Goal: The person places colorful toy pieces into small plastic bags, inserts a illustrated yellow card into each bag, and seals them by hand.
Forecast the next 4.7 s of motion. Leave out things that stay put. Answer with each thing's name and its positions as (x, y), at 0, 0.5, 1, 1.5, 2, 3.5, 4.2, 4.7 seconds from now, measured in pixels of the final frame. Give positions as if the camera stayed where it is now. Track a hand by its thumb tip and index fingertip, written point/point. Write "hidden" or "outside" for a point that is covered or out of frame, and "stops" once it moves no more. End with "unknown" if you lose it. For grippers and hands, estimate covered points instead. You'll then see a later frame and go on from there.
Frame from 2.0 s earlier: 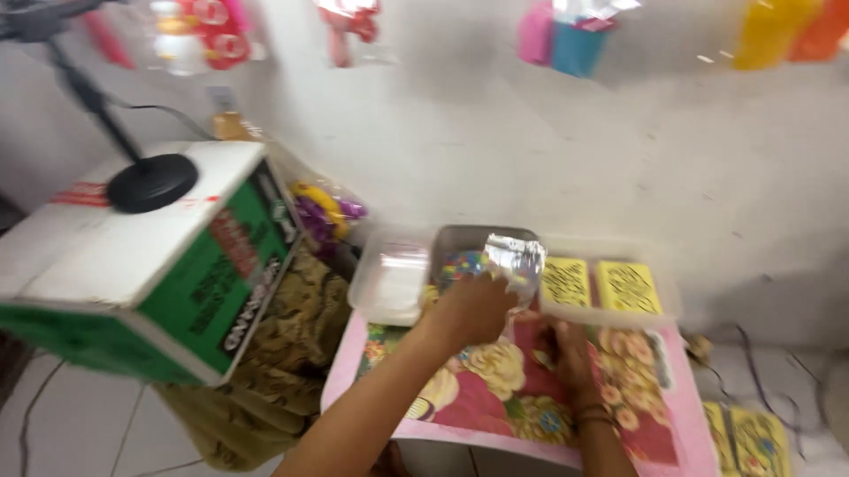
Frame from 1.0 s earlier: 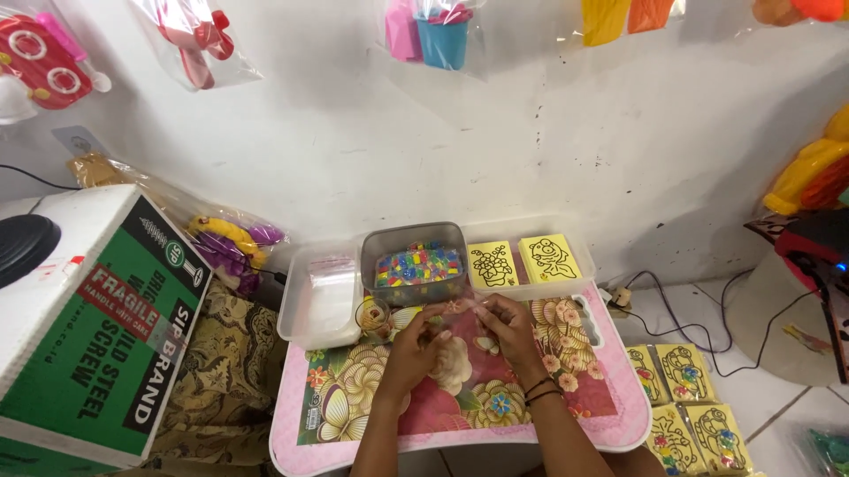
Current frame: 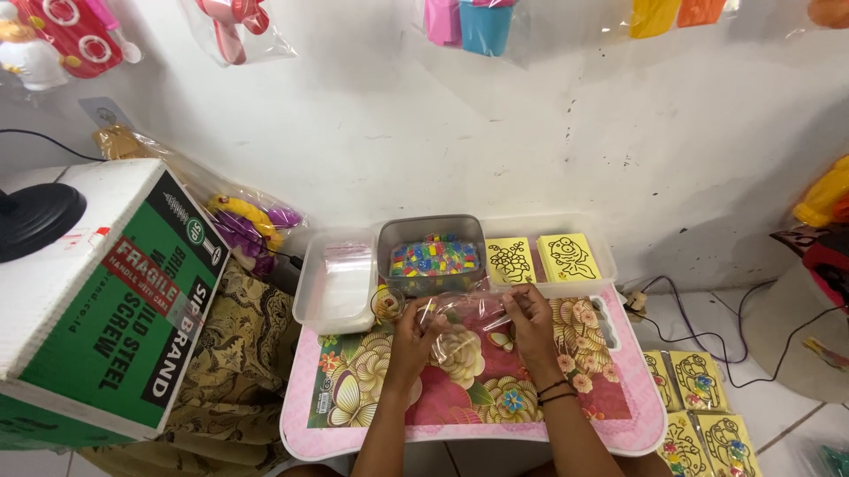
left hand: (443, 319)/(438, 300) (441, 322)/(448, 332) (445, 325)/(448, 343) (432, 319)/(443, 348) (425, 316)/(450, 342) (420, 317)/(437, 338) (432, 326)/(433, 333) (424, 320)/(432, 321)
right hand: (506, 296)/(507, 295) (507, 299)/(500, 308) (514, 300)/(504, 306) (509, 302)/(505, 308) (516, 303)/(514, 311) (500, 302)/(498, 311) stops

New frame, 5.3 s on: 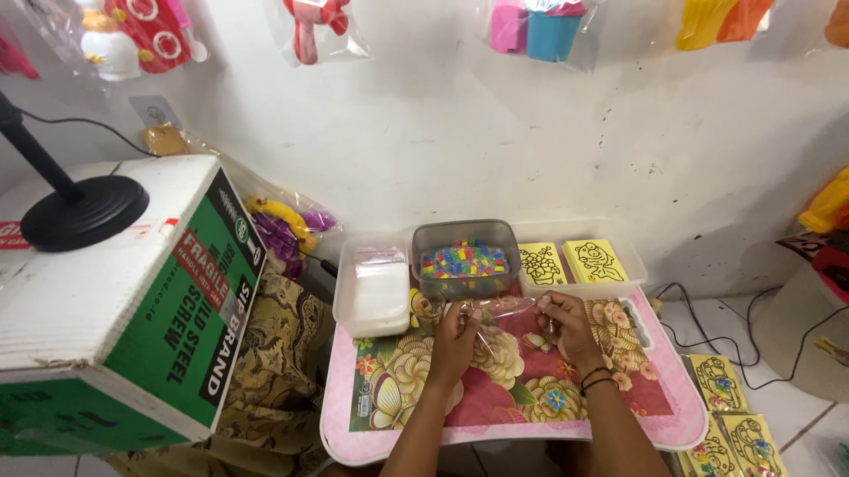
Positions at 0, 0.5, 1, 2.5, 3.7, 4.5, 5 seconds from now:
clear plastic bag: (508, 318) (500, 313) (507, 298) (513, 320) (520, 311) (509, 314) (512, 312)
yellow card with flower drawing: (541, 264) (541, 264) (541, 264) (541, 264) (544, 238) (548, 250) (535, 267)
left hand: (478, 311)/(480, 321) (477, 311)/(478, 312) (481, 300)/(482, 303) (489, 311)/(496, 315) (500, 299)/(504, 299) (500, 293)/(502, 291) (499, 294)/(498, 293)
right hand: (541, 300)/(537, 308) (524, 305)/(518, 308) (534, 296)/(527, 285) (548, 247)/(574, 264) (557, 234)/(565, 200) (565, 240)/(569, 213) (549, 252)/(548, 234)

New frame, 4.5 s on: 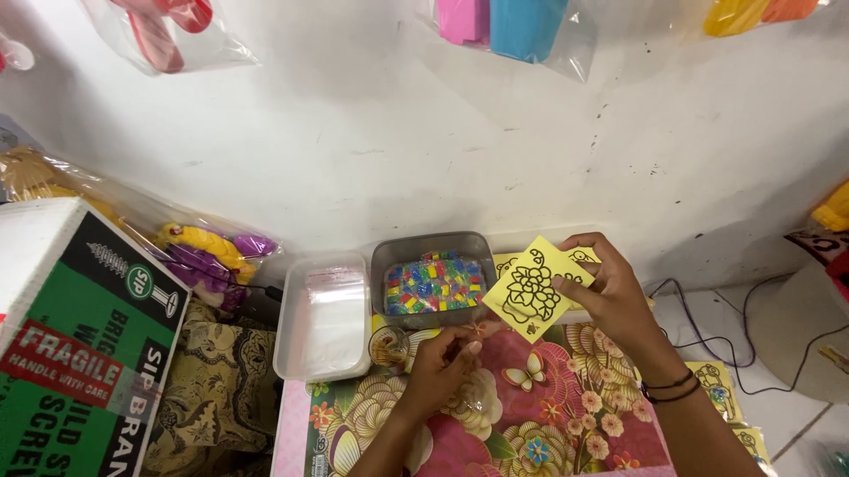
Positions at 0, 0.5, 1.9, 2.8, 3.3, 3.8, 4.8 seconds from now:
clear plastic bag: (488, 374) (492, 370) (487, 337) (487, 342) (491, 369) (505, 321) (509, 318)
yellow card with flower drawing: (536, 288) (520, 309) (486, 342) (486, 347) (493, 371) (504, 327) (507, 324)
left hand: (477, 348)/(481, 342) (477, 347)/(475, 343) (479, 347)/(482, 331) (478, 338)/(478, 333) (475, 342)/(477, 325) (466, 346)/(468, 332) (474, 348)/(477, 338)
right hand: (557, 286)/(562, 250) (537, 301)/(536, 275) (500, 315)/(501, 313) (501, 297)/(501, 290) (429, 326)/(413, 309) (386, 380)/(395, 355) (395, 342)/(386, 341)

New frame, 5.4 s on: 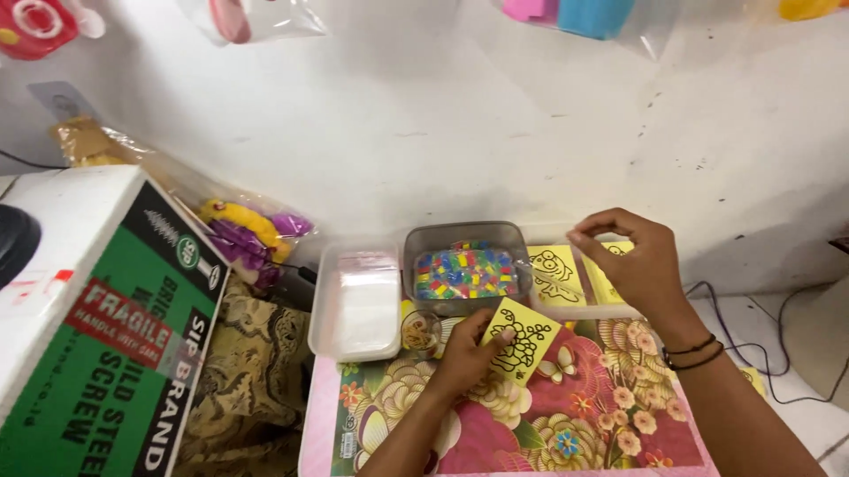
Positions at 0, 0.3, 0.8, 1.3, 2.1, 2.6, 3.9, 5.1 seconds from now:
small thin wooden stick: (564, 244) (572, 257) (557, 284) (551, 293) (544, 297) (540, 302) hidden hidden
left hand: (512, 332)/(511, 321) (510, 329)/(507, 323) (507, 328)/(505, 326) (508, 326)/(509, 326) (506, 325)/(509, 325) (505, 323)/(509, 322) (513, 334)/(509, 325) (507, 350)/(507, 337)
right hand: (575, 243)/(578, 231) (583, 259)/(581, 246) (572, 282)/(564, 271) (568, 295)/(555, 288) (566, 285)/(548, 298) (563, 296)/(548, 303) (541, 252)/(535, 261) (485, 282)/(476, 269)

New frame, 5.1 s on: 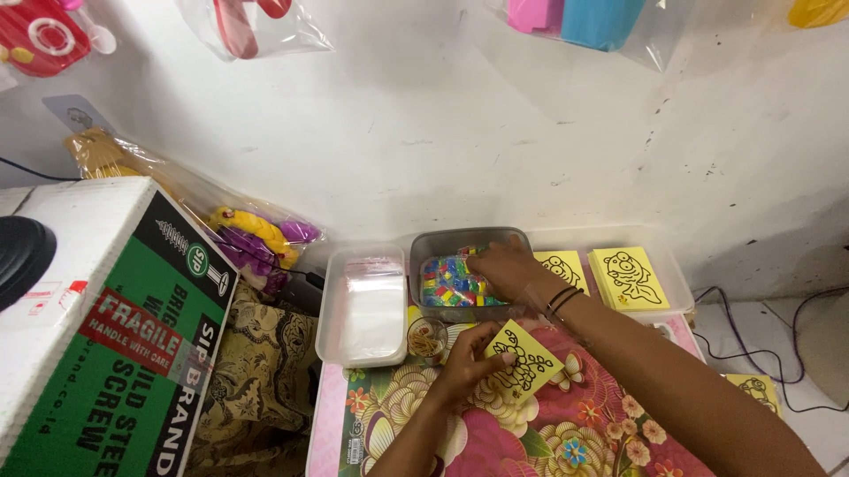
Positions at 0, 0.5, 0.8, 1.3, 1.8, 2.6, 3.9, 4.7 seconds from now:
clear plastic bag: (525, 352) (524, 351) (524, 350) (526, 351) (527, 352) (530, 353) (522, 347) (515, 339)
small packet of colorful pieces: hidden (476, 270) (476, 262) (549, 264) (550, 306) (519, 338) (516, 354) (515, 345)
left hand: (511, 360)/(511, 347) (509, 357)/(510, 344) (510, 355)/(510, 344) (516, 344)/(518, 340) (518, 342)/(515, 347) (516, 343)/(517, 351) (509, 331)/(512, 338) (502, 326)/(507, 333)
right hand: (489, 289)/(480, 277) (489, 294)/(475, 281) (476, 274)/(475, 271) (555, 267)/(551, 257) (560, 299)/(553, 284) (547, 320)/(537, 304) (556, 296)/(562, 250) (539, 343)/(534, 264)

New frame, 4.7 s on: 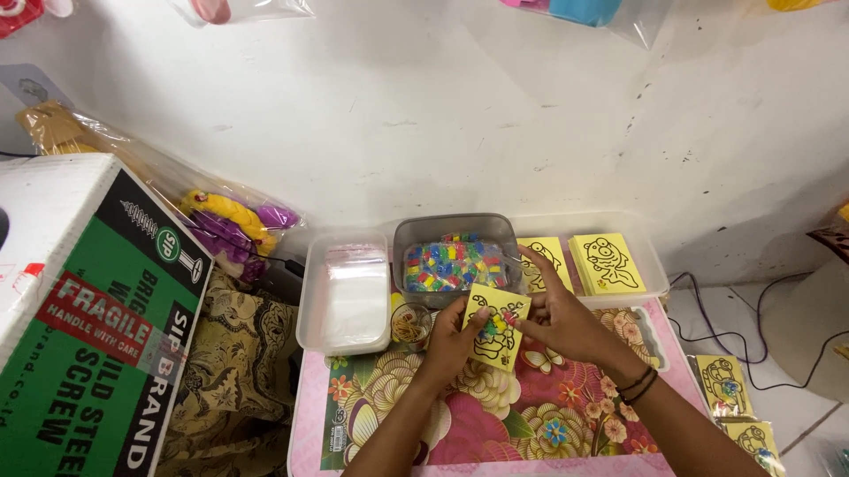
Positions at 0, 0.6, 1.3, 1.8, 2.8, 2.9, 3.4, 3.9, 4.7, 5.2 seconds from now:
clear plastic bag: (497, 321) (503, 320) (505, 315) (506, 313) (506, 328) (508, 328) (513, 333) (522, 334) (523, 326) (532, 360)
yellow card with flower drawing: (496, 327) (503, 327) (505, 320) (506, 318) (506, 330) (508, 332) (513, 335) (522, 337) (523, 328) (532, 362)
small packet of colorful pieces: (497, 326) (503, 347) (509, 340) (511, 336) (505, 346) (505, 348) (511, 351) (523, 353) (524, 333) (530, 377)
left hand: (485, 308)/(490, 315) (477, 317)/(488, 297) (498, 331)/(493, 295) (497, 331)/(493, 296) (485, 309)/(497, 301) (489, 311)/(499, 300) (480, 308)/(496, 304) (487, 317)/(472, 277) (493, 324)/(494, 316) (496, 322)/(496, 316)
right hand: (521, 324)/(518, 246) (526, 314)/(527, 244) (526, 328)/(528, 246) (537, 325)/(531, 244) (534, 300)/(555, 232) (533, 302)/(555, 234) (532, 308)/(536, 264) (540, 307)/(532, 283) (549, 315)/(553, 317) (541, 321)/(542, 333)

